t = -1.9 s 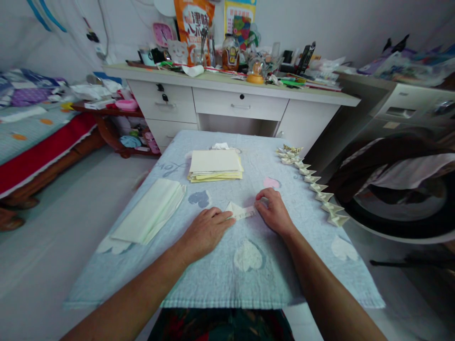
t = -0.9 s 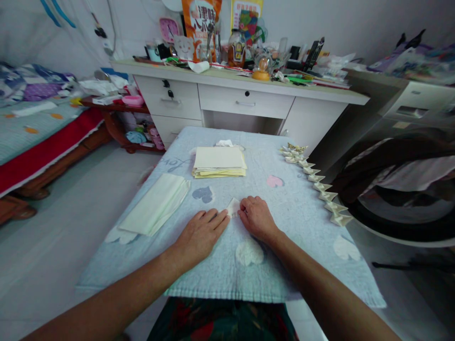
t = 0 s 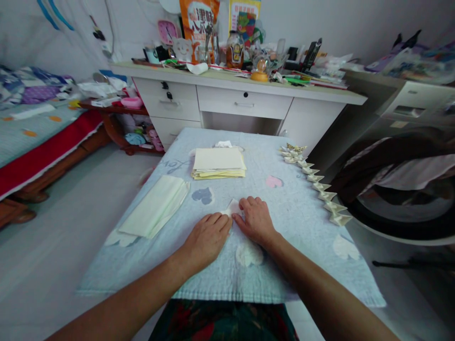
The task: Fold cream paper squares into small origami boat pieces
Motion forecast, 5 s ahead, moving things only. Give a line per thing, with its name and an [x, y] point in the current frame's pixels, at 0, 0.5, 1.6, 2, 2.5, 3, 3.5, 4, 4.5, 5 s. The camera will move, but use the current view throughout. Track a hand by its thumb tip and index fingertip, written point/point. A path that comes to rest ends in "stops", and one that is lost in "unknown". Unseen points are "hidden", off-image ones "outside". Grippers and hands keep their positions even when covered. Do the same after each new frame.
folded cream origami paper: [232, 208] [240, 209] [240, 202] [241, 201] [243, 203] [244, 202] [244, 203] [243, 211] [238, 211] [240, 213]
left hand: [228, 233]/[232, 227] [227, 234]/[231, 227] [235, 211]/[237, 204] [235, 207]/[237, 203] [240, 216]/[241, 208] [241, 215]/[238, 207] [241, 215]/[238, 202] [239, 213]/[241, 197] [236, 214]/[239, 198] [237, 209]/[239, 200]
right hand: [234, 214]/[240, 209] [258, 210]/[263, 185] [252, 203]/[255, 195] [241, 207]/[244, 210] [240, 206]/[238, 208] [239, 211]/[238, 208] [240, 211]/[241, 210] [248, 208]/[245, 204] [245, 215]/[242, 206] [246, 211]/[242, 206]

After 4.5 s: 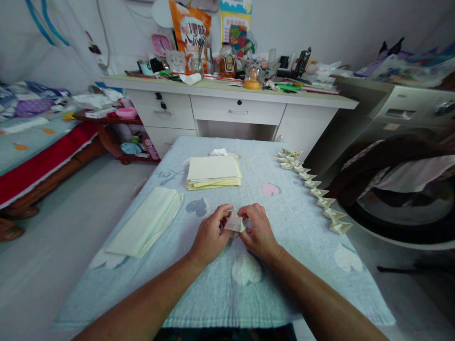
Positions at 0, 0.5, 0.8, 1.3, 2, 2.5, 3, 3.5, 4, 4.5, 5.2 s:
folded cream origami paper: [234, 224] [235, 226] [238, 225] [234, 232] [227, 224] [228, 226] [230, 221] [232, 215] stops
left hand: [232, 226]/[234, 209] [232, 222]/[233, 212] [229, 234]/[233, 203] [232, 219]/[234, 218] [224, 210]/[225, 213] [226, 212]/[229, 206] [230, 218]/[228, 205] [234, 221]/[224, 199] [230, 221]/[232, 220] [232, 225]/[232, 218] [232, 224]/[230, 215]
right hand: [241, 227]/[237, 218] [242, 223]/[237, 218] [245, 223]/[240, 219] [238, 229]/[233, 222] [244, 227]/[239, 215] [236, 220]/[239, 226] [239, 216]/[241, 220] [240, 218]/[237, 205] [241, 223]/[235, 222] [240, 224]/[234, 223] [239, 226]/[232, 225]

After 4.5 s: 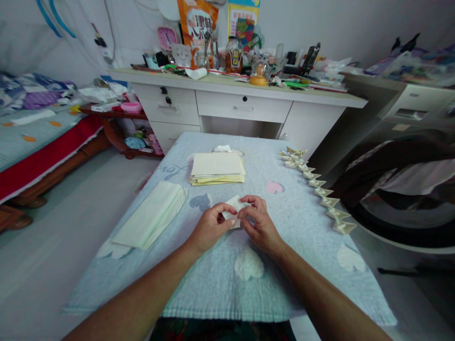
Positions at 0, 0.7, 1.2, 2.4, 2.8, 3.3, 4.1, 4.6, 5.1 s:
left hand: [236, 221]/[236, 214] [236, 220]/[234, 212] [233, 218]/[237, 218] [229, 216]/[235, 215] [230, 216]/[237, 212] [229, 217]/[235, 211] [230, 215]/[233, 215] [228, 213]/[232, 213] [232, 216]/[231, 209]
right hand: [244, 220]/[238, 219] [243, 222]/[236, 221] [242, 222]/[235, 217] [234, 223]/[239, 232] [235, 223]/[240, 231] [234, 224]/[237, 231] [235, 224]/[238, 231] [236, 226]/[233, 228] [237, 218]/[239, 227]

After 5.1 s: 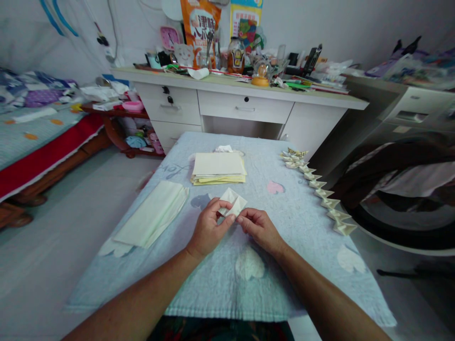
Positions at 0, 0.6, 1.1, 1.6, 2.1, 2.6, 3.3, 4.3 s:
folded cream origami paper: [232, 203] [237, 205] [238, 206] [238, 209] [236, 209] [236, 216] [238, 222] [240, 228]
left hand: [234, 216]/[233, 209] [235, 219]/[238, 210] [235, 215]/[239, 209] [234, 217]/[238, 207] [231, 216]/[242, 209] [234, 214]/[238, 204] [238, 218]/[241, 212] [239, 218]/[236, 222]
right hand: [238, 218]/[241, 227] [238, 217]/[246, 228] [243, 213]/[245, 220] [244, 214]/[246, 226] [249, 209]/[247, 221] [244, 215]/[242, 219] [243, 216]/[243, 215] [243, 214]/[244, 219]

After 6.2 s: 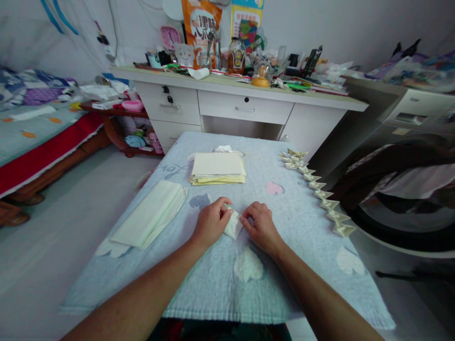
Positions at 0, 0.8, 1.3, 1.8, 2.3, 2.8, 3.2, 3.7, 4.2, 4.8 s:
left hand: [231, 210]/[233, 206] [235, 229]/[239, 217] [235, 234]/[237, 218] [235, 234]/[237, 218] [231, 225]/[238, 217] [224, 226]/[237, 217] [224, 224]/[234, 213] [230, 216]/[227, 208] [231, 214]/[228, 211] [235, 214]/[236, 208]
right hand: [242, 218]/[243, 221] [239, 221]/[244, 211] [237, 220]/[249, 206] [241, 217]/[248, 206] [241, 220]/[243, 215] [232, 237]/[239, 219] [233, 232]/[239, 218] [234, 233]/[232, 217] [238, 231]/[233, 225] [242, 215]/[239, 218]

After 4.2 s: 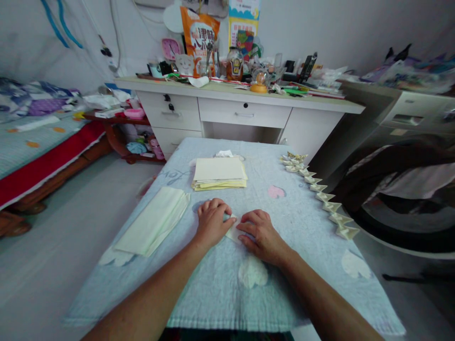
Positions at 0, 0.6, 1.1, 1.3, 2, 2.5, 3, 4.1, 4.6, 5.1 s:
folded cream origami paper: [235, 230] [239, 230] [239, 231] [238, 232] [237, 231] [243, 223] [239, 230] [237, 224] [239, 230] [239, 230]
left hand: [234, 219]/[230, 215] [238, 219]/[238, 213] [240, 217]/[238, 222] [238, 215]/[236, 221] [240, 218]/[236, 221] [239, 216]/[233, 217] [240, 217]/[240, 221] [238, 217]/[235, 216] [244, 229]/[239, 225] [243, 229]/[239, 225]
right hand: [241, 236]/[236, 230] [245, 220]/[242, 223] [243, 221]/[245, 227] [243, 221]/[246, 228] [246, 223]/[249, 229] [249, 218]/[249, 223] [243, 222]/[245, 227] stops

